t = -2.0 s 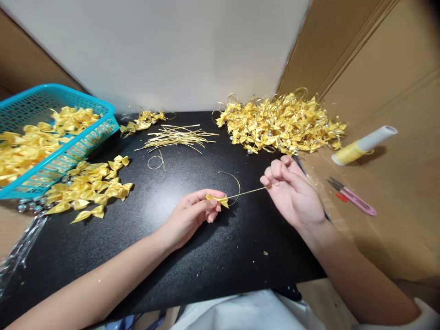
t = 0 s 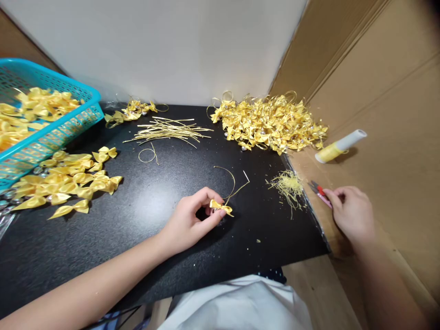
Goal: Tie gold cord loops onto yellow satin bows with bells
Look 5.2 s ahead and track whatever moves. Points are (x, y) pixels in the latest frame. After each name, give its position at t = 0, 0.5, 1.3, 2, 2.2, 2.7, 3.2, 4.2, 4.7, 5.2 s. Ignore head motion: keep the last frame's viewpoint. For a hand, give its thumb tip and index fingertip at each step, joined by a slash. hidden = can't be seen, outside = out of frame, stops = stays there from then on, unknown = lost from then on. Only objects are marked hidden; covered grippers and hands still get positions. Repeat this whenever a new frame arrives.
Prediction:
yellow satin bow with bell: (221, 208) (221, 205) (221, 208) (219, 207) (219, 206) (222, 206) (221, 208) (215, 202) (223, 196) (222, 197)
pink thread snips: (322, 195) (327, 198) (236, 223) (237, 218) (240, 220) (239, 218) (335, 204) (335, 209) stops
left hand: (225, 213)/(221, 209) (223, 209)/(218, 207) (222, 213)/(221, 209) (224, 215)/(221, 208) (224, 215)/(220, 208) (225, 215)/(221, 210) (225, 213)/(222, 208) (215, 204)/(214, 205) (218, 205)/(220, 198) (221, 205)/(219, 187)
right hand: (326, 187)/(332, 201) (322, 196)/(329, 200) (245, 221)/(232, 233) (247, 213)/(242, 236) (246, 213)/(243, 236) (244, 212)/(242, 234) (333, 205)/(333, 207) (241, 179)/(253, 192) (226, 201)/(224, 194) (224, 196)/(226, 203)

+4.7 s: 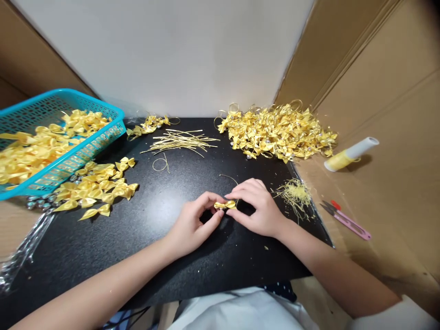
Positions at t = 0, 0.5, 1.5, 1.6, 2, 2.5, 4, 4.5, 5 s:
yellow satin bow with bell: (225, 205) (222, 206) (221, 205) (223, 203) (222, 202) (222, 218) outside stops
yellow satin bow: hidden hidden hidden hidden hidden hidden (90, 194) (211, 198) (209, 189)
left hand: (222, 212)/(224, 206) (224, 213)/(224, 196) (224, 204)/(221, 210) (222, 201)/(219, 208) (227, 204)/(222, 204) (214, 228)/(218, 216) (107, 189)/(102, 193) (209, 198)/(205, 206) (209, 193)/(212, 197)
right hand: (229, 209)/(228, 202) (228, 204)/(230, 211) (231, 203)/(226, 207) (232, 203)/(230, 200) (226, 206)/(232, 214) (226, 222)/(221, 214) (249, 183)/(245, 184) (245, 190)/(241, 187) (251, 186)/(254, 186)

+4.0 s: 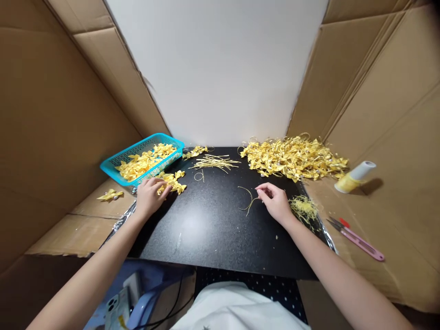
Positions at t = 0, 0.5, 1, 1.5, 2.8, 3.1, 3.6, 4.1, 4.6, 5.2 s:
yellow satin bow: (162, 188) (229, 195) (229, 191) hidden (224, 180) stops
needle with gold thread: (252, 203) (249, 203) (253, 202) (251, 199) (246, 199) (246, 197) (247, 199) (244, 202) stops
left hand: (170, 186)/(167, 189) (228, 196)/(225, 203) (229, 196)/(231, 199) (236, 195)/(236, 182) (242, 198)/(246, 208) (245, 199)/(245, 200) (247, 203)/(248, 204) (245, 200)/(242, 207) (240, 201)/(237, 208) (240, 203)/(235, 208)
right hand: (258, 190)/(256, 193) (254, 194)/(252, 193) (263, 197)/(265, 197) (259, 195)/(261, 198) (246, 199)/(245, 196) (249, 195)/(249, 200) (248, 200)/(248, 205) (244, 204)/(245, 204) (244, 204)/(247, 208) (246, 200)/(249, 203)

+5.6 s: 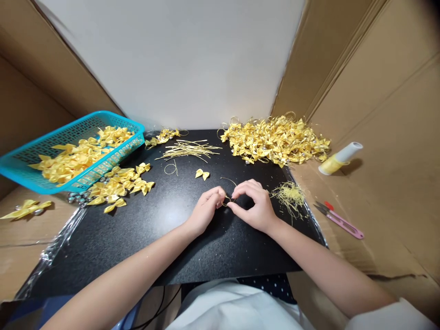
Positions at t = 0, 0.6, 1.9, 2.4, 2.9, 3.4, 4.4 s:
left hand: (222, 195)/(219, 203) (226, 202)/(220, 208) (228, 199)/(226, 207) (225, 196)/(222, 205) (226, 199)/(220, 209) (224, 205)/(222, 211) (229, 200)/(222, 208)
right hand: (229, 203)/(234, 202) (234, 194)/(234, 199) (231, 196)/(234, 203) (238, 193)/(242, 199) (230, 207)/(227, 196) (232, 200)/(234, 207) (233, 206)/(235, 209)

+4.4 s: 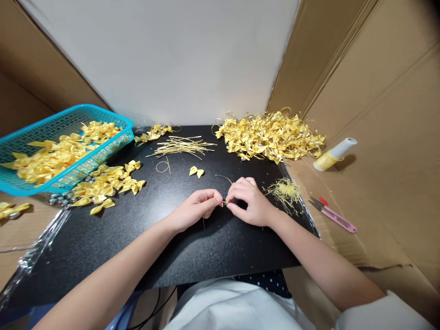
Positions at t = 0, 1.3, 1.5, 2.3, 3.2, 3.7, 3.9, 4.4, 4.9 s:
pink thread snips: (334, 215) (334, 215) (334, 215) (334, 215) (334, 215) (331, 211) (327, 212) (307, 212) (303, 202)
needle with gold thread: (224, 203) (226, 202) (229, 203) (227, 202) (226, 200) (250, 199) (274, 198) (293, 198) (298, 197)
left hand: (224, 198)/(217, 207) (223, 200)/(216, 207) (229, 205)/(232, 200) (225, 202)/(218, 214) (224, 200)/(214, 210) (247, 198)/(238, 210) (273, 198)/(262, 210) (292, 192)/(280, 206) (301, 191)/(287, 205)
right hand: (228, 205)/(230, 207) (233, 201)/(238, 207) (231, 202)/(234, 208) (233, 199)/(234, 204) (234, 198)/(234, 202) (312, 206)/(314, 199) (324, 211)/(323, 209) (317, 207)/(310, 216) (308, 202)/(288, 206)

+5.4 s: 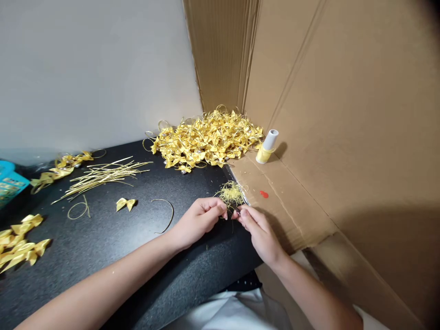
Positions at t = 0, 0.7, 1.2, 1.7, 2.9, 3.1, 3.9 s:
pink thread snips: (237, 213) (238, 216) (158, 231) (197, 200) hidden hidden (226, 190)
needle with gold thread: (229, 210) (111, 218) (124, 227) (104, 229) stops
curved gold cord: (172, 208) (172, 208) (168, 205) (192, 202) (217, 194) (217, 195) (199, 185)
left hand: (230, 205)/(224, 219) (105, 218)/(111, 231) (118, 231)/(124, 219) (191, 209)/(193, 221) (214, 196)/(214, 207) (214, 196)/(214, 207) (199, 181)/(200, 189)
right hand: (241, 209)/(230, 219) (229, 222)/(230, 224) (164, 236)/(167, 237) (180, 205)/(196, 206) unknown

